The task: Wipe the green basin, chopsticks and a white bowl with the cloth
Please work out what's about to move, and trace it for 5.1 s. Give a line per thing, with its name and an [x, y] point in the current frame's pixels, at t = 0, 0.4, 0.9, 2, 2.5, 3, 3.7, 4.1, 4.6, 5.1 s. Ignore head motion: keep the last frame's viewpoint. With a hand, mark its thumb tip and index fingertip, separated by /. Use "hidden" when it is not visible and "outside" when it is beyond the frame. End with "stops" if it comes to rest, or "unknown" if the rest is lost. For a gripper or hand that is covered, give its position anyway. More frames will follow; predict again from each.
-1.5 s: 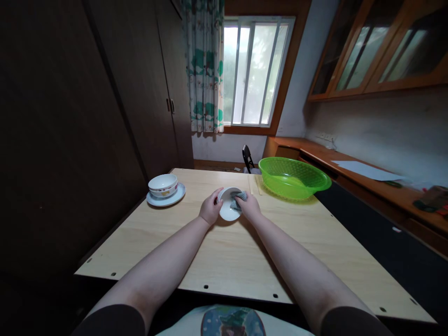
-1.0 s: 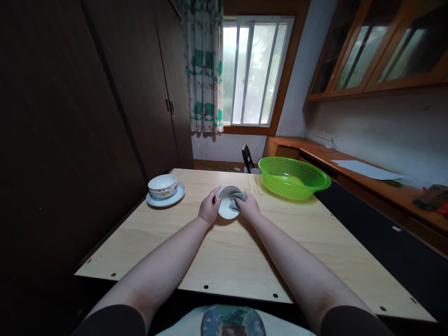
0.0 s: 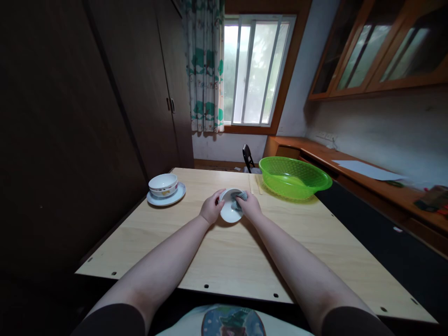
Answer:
white bowl: [231, 205] [232, 204] [236, 193] [228, 198] [232, 203] [231, 202] [231, 203] [232, 203] [232, 202] [236, 194]
left hand: [223, 200]/[225, 189] [223, 197]/[223, 188] [232, 204]/[226, 184] [218, 196]/[220, 189] [223, 200]/[226, 191] [222, 198]/[224, 190] [223, 199]/[225, 190] [223, 200]/[226, 191] [224, 198]/[224, 190] [229, 203]/[224, 185]

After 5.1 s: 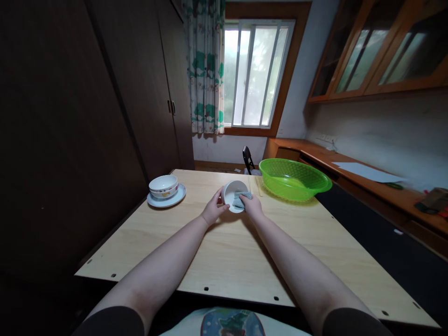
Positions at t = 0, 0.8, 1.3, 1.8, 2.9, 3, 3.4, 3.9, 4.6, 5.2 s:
white bowl: [236, 196] [232, 199] [231, 203] stops

